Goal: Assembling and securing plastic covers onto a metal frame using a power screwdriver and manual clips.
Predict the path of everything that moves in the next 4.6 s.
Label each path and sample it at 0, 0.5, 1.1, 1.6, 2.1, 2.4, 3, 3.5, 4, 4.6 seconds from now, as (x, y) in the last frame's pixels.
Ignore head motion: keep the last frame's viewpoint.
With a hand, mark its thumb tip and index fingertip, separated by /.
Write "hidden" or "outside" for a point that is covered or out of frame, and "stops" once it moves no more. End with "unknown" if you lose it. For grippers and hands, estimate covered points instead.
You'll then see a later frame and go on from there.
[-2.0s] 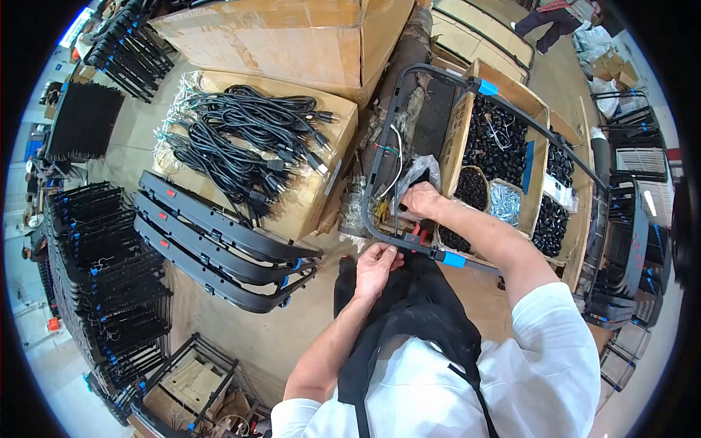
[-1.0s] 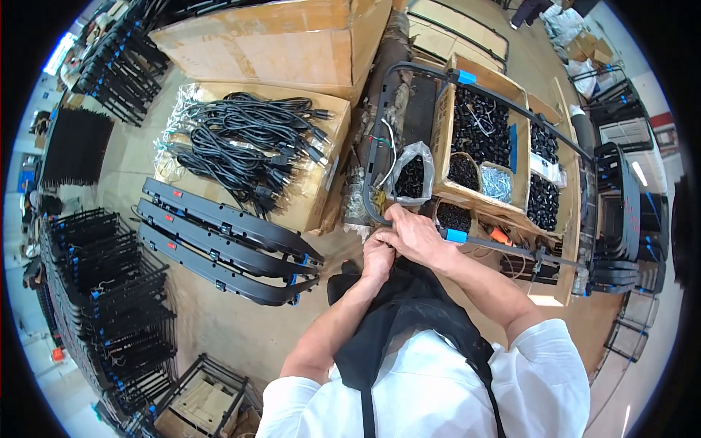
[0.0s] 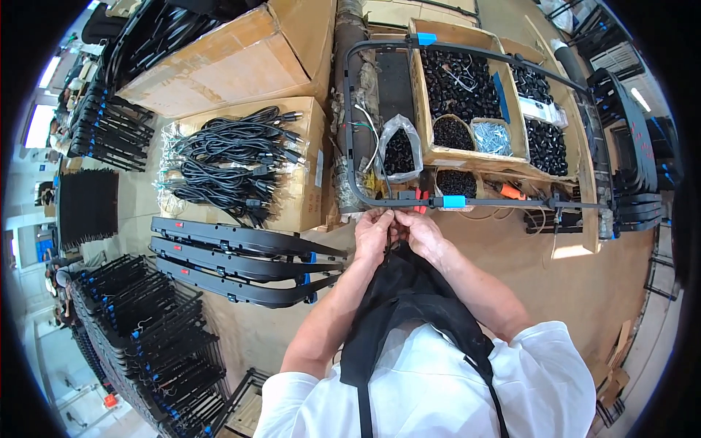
red-handled pliers: (421, 199) hidden hidden hidden hidden hidden hidden (415, 250) stops
black power cord: (390, 208) (378, 219) (354, 244) (344, 247) (339, 247) (351, 239) (404, 210) (395, 222) (407, 225) (416, 227)
left hand: (389, 211)/(389, 212) (390, 221)/(393, 222) (389, 227)/(388, 221) (385, 225)/(386, 220) (385, 226)/(388, 225) (386, 225)/(389, 224) (405, 222)/(410, 223) (391, 225)/(398, 228) (387, 225)/(393, 229) (371, 189)/(364, 192)
right hand: (398, 212)/(391, 212) (403, 213)/(397, 202) (401, 218)/(397, 213) (398, 214)/(397, 210) (392, 223)/(382, 218) (392, 223)/(387, 218) (429, 190)/(443, 190) (417, 267)/(427, 239) (410, 270)/(416, 231) (408, 271)/(409, 228)

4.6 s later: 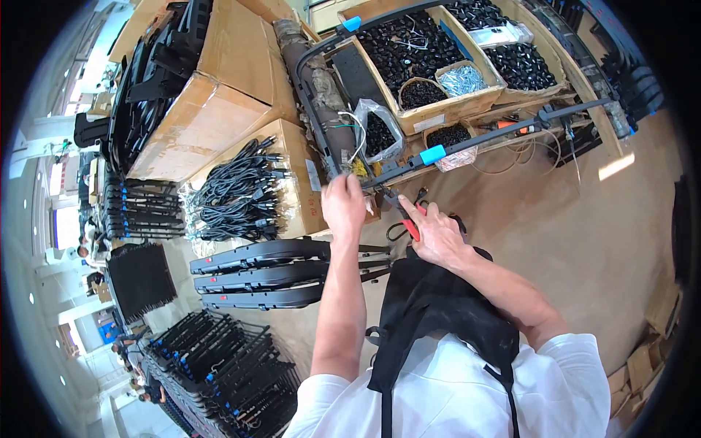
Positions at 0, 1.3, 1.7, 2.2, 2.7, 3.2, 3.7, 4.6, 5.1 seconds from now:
black vented plastic cover: hidden hidden hidden (159, 62) (101, 63) (328, 109) stops
red-handled pliers: (405, 218) (404, 215) (448, 175) (422, 167) stops
black power cord: (378, 192) (378, 211) stops
left hand: (354, 177)/(352, 182) (376, 156)/(368, 162) (407, 155)/(399, 159) (157, 99)/(156, 111) (100, 109)/(83, 110) (370, 188)/(360, 157) (359, 180)/(356, 167) (437, 162)/(449, 163) (450, 152)/(447, 156)
right hand: (421, 241)/(405, 199) (420, 226)/(422, 210) (444, 179)/(450, 170) (439, 200)/(442, 196) (330, 22)/(322, 27) (343, 107)/(339, 103) (341, 121)/(337, 119) (512, 166)/(506, 171) (494, 131)/(492, 140)

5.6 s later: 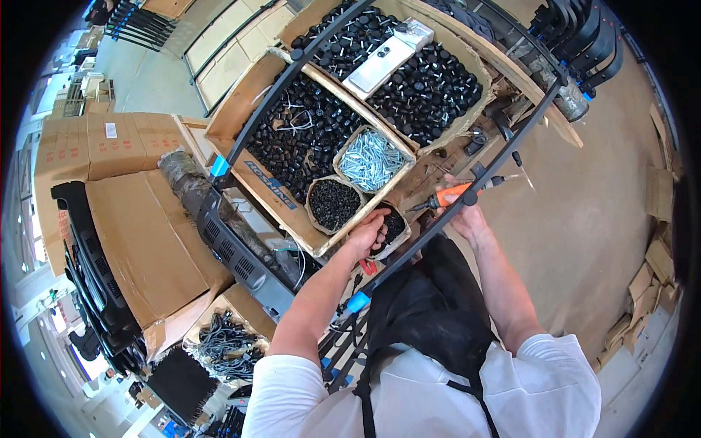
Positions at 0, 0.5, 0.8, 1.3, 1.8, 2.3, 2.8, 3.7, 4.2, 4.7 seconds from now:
orange power screwdriver: (456, 194) (521, 249) (520, 272) (435, 234) (288, 264) (251, 278) (236, 273) (228, 271) stops
handful of small black screws: (380, 229) (382, 229) (377, 230) (352, 249) (300, 290) (278, 287) (270, 289) hidden hidden hidden
left hand: (382, 218)/(390, 215) (380, 215)/(387, 221) (379, 216)/(389, 219) (343, 229)/(349, 231) (278, 287)/(282, 278) (255, 282)/(262, 278) (250, 285)/(256, 278) (282, 304)/(281, 303) (283, 300)/(285, 306) (285, 299)/(286, 306)
right hand: (449, 194)/(447, 179) (496, 253)/(506, 225) (495, 277)/(505, 240) (408, 263)/(395, 215) (281, 298)/(254, 271) (248, 308)/(224, 289) (234, 307)/(214, 290) (229, 300)/(213, 287) stops

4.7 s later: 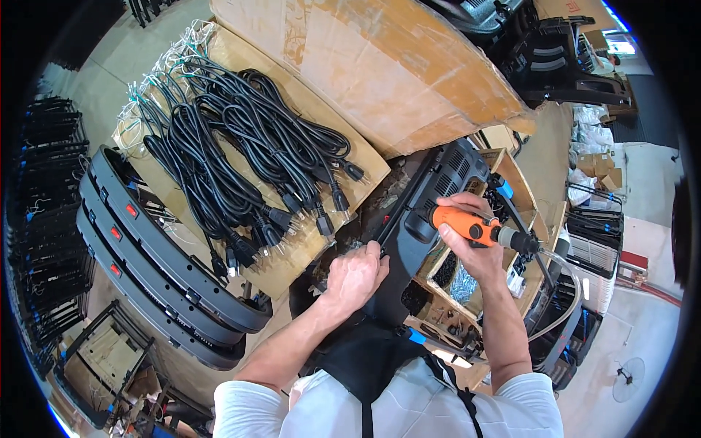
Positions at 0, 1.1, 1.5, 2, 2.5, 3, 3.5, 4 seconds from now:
orange power screwdriver: (469, 226) (485, 286) (480, 344) (470, 372) (438, 382) (443, 376) (441, 365) (424, 360)
handful of small black screws: hidden (380, 319) (393, 336) (393, 352) (378, 348) hidden hidden hidden
left hand: (386, 260)/(370, 259) (382, 297)/(392, 298) (398, 319)/(407, 320) (401, 337)/(407, 338) (386, 327)/(391, 333) (348, 307)/(350, 298) (353, 286)/(337, 262) (348, 283)/(335, 264)
right hand: (442, 230)/(453, 201) (465, 286)/(480, 253) (465, 349)/(481, 322) (455, 375)/(471, 355) (418, 381)/(437, 366) (422, 374)/(443, 357) (422, 364)/(438, 345) (407, 360)/(416, 345)

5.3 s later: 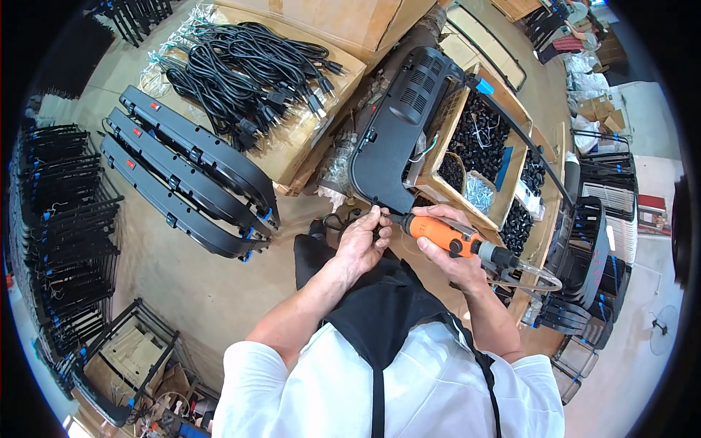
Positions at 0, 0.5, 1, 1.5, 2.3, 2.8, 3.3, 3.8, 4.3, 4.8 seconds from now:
orange power screwdriver: (447, 235) (432, 222) (415, 216) (434, 212) (433, 176) (412, 151) (402, 149) (392, 148) (465, 236) (443, 250)
handful of small black screws: (377, 232) (379, 229) (375, 241) (366, 225) (373, 192) (378, 205) (356, 207) (341, 196) (372, 194) (373, 195)
left hand: (374, 207)/(385, 213) (376, 206)/(388, 214) (377, 220)/(389, 226) (367, 197)/(375, 207) (367, 165)/(378, 167) (372, 176)/(387, 180) (361, 184)/(371, 185) (338, 170)/(350, 174) (374, 168)/(382, 170) (377, 168)/(386, 173)
right hand: (420, 244)/(428, 211) (406, 229)/(413, 198) (396, 223)/(398, 199) (406, 219)/(412, 188) (408, 186)/(414, 151) (387, 161)/(393, 132) (377, 161)/(378, 138) (372, 161)/(376, 133) (442, 241)/(449, 214) (424, 248)/(429, 222)

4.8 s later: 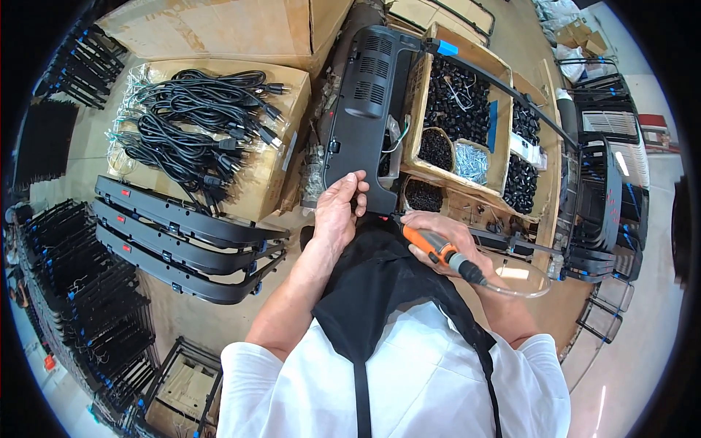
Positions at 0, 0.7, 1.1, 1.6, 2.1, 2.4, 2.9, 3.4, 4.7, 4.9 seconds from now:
orange power screwdriver: (434, 246) (505, 148) (512, 70) (483, 31) (451, 14) (443, 15) (447, 17) (462, 10) (422, 5) (418, 3)
handful of small black screws: (355, 201) (411, 142) (439, 86) (442, 68) (426, 95) (419, 98) (424, 84) (413, 60) hidden hidden
left hand: (352, 174)/(363, 175) (404, 114)/(417, 119) (427, 63)/(439, 66) (427, 51)/(441, 55) (428, 79)/(436, 83) (417, 79)/(423, 82) (414, 62)/(424, 69) (395, 44)/(407, 46) (413, 63)/(421, 63) (412, 65)/(417, 66)
right hand: (415, 247)/(413, 221) (476, 152)/(489, 114) (491, 74)/(491, 49) (467, 33)/(464, 18) (438, 21)/(434, 10) (432, 25)/(428, 13) (433, 27)/(430, 18) (445, 16)/(440, 2) (406, 15)/(402, 3) (406, 17)/(401, 6)

